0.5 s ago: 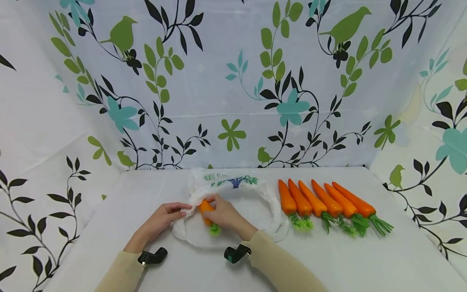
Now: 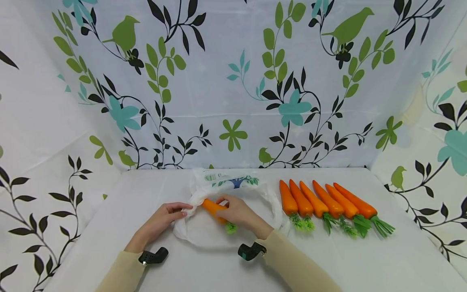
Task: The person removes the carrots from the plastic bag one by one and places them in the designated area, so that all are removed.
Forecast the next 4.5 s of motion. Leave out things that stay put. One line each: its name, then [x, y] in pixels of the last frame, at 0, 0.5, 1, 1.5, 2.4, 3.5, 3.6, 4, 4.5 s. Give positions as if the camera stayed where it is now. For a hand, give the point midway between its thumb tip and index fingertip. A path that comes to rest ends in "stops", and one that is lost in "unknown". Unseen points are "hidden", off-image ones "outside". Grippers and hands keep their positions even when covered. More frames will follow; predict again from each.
light orange carrot with green leaves: [216, 212] [224, 212] [242, 206] [277, 198] [358, 190] [380, 205] [377, 206] [374, 204] [372, 205]
right hand: [213, 210] [222, 212] [243, 205] [276, 198] [356, 191] [382, 201] [380, 203] [378, 204] [376, 203]

